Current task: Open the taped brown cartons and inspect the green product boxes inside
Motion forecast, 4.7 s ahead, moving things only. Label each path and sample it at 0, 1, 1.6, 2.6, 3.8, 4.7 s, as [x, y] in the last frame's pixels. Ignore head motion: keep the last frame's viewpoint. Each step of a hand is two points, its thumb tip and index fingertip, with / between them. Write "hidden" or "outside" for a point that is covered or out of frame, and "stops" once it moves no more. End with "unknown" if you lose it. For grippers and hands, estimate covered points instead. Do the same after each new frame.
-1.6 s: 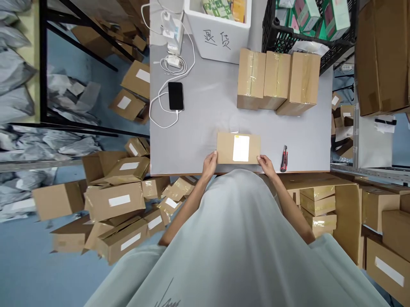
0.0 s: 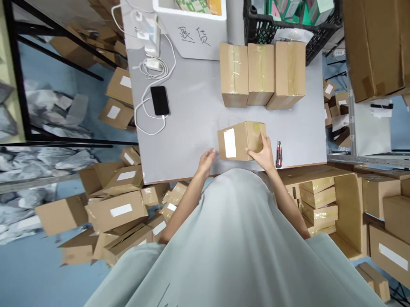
small taped brown carton with white label: [242, 141] [237, 149] [231, 144] [249, 143] [235, 145] [246, 146]
left hand: [217, 149]/[217, 150] [214, 148]/[217, 153] [225, 148]/[215, 149] [228, 145]/[227, 145] [210, 143]/[214, 144] [234, 149]/[233, 145]
right hand: [244, 149]/[260, 132] [256, 148]/[256, 143] [236, 152]/[241, 142] [266, 139]/[270, 132] [254, 144]/[249, 145] [254, 151]/[257, 144]

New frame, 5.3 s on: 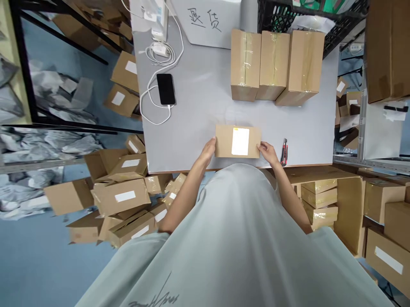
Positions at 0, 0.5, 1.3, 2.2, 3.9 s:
row of three taped brown cartons: [275, 66] [275, 66] [275, 66] [275, 66] [302, 67]
left hand: [215, 136]/[222, 137] [210, 124]/[220, 130] [218, 149]/[212, 142] [217, 148]/[211, 142] unknown

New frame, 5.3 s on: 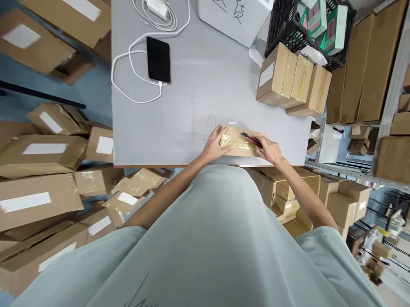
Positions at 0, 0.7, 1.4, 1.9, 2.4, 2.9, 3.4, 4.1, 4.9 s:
red and black utility knife: [253, 140] [240, 142] [233, 143] [233, 142] [234, 143] [238, 144] [259, 146] [279, 147] [271, 145]
right hand: [258, 147]/[256, 139] [247, 146]/[236, 141] [242, 149]/[226, 141] [240, 150]/[225, 141] [241, 148]/[229, 142] [245, 148]/[233, 143] [264, 150]/[251, 144] [284, 150]/[270, 146] [275, 149]/[262, 144]

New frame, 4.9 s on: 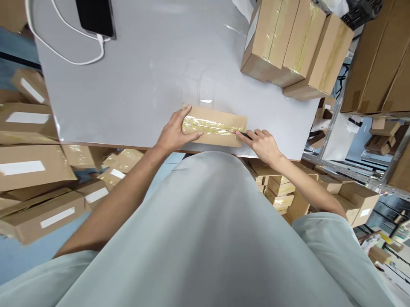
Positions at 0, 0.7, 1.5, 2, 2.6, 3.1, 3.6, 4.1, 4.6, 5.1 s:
small taped brown carton with white label: [214, 127] [215, 127] [202, 125] [209, 128] [234, 125] stops
red and black utility knife: [245, 135] [256, 138] [268, 132] [246, 123] [263, 122] [224, 137] [217, 137] [215, 137] [211, 136] [218, 153]
left hand: [204, 135]/[190, 106] [205, 136]/[193, 107] [183, 128]/[169, 100] [180, 133]/[174, 111] [210, 109]/[213, 103] [213, 110]/[214, 105] [213, 110]/[216, 106] [213, 110]/[216, 106] [211, 109]/[215, 106] [209, 107]/[213, 103]
right hand: [253, 140]/[237, 132] [264, 143]/[249, 136] [264, 137]/[265, 134] [240, 128]/[242, 130] [258, 128]/[261, 127] [221, 144]/[224, 128] [217, 147]/[221, 132] [216, 151]/[220, 133] [215, 156]/[215, 136] [222, 169]/[221, 151]

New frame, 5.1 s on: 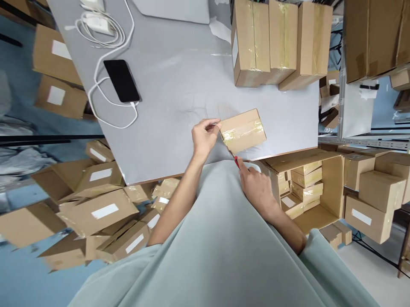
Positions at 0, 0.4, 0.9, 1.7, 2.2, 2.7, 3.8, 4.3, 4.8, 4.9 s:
small taped brown carton with white label: [242, 131] [242, 130] [240, 129] [239, 129] [241, 130] [242, 131] [216, 139] [230, 133] stops
red and black utility knife: [236, 160] [272, 141] [264, 131] [263, 131] [265, 131] [267, 138] [247, 132] stops
left hand: [218, 125]/[220, 120] [256, 134]/[257, 126] [254, 134]/[257, 125] [255, 134]/[259, 124] [262, 143]/[260, 127] [261, 146]/[261, 128] [199, 153]/[190, 141] [208, 148]/[205, 144] [208, 151]/[207, 147] [207, 150]/[207, 147]
right hand: [244, 173]/[238, 158] [274, 149]/[273, 134] [266, 142]/[266, 126] [265, 149]/[263, 129] [270, 149]/[268, 127] [269, 156]/[270, 137] [244, 137]/[246, 141] unknown

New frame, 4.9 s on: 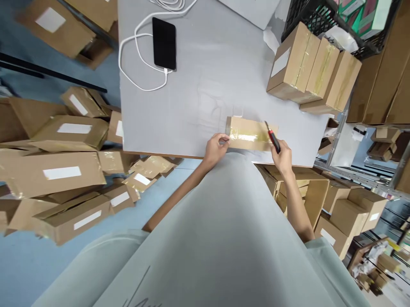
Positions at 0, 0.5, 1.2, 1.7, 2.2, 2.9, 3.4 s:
small taped brown carton with white label: [251, 135] [250, 132] [249, 132] [251, 134] [259, 137] [268, 137] [275, 142]
red and black utility knife: [273, 138] [247, 138] [243, 135] [241, 133] [248, 136] [266, 137] [275, 143]
left hand: [228, 142]/[229, 140] [229, 139]/[230, 139] [228, 139]/[229, 139] [228, 139]/[229, 139] [249, 149]/[243, 117] [254, 151]/[257, 120] [260, 154]/[265, 125]
right hand: [271, 144]/[269, 139] [250, 143]/[248, 134] [252, 138]/[246, 134] [249, 135]/[245, 134] [256, 139]/[250, 134] [271, 142]/[267, 137] [282, 148]/[276, 142]

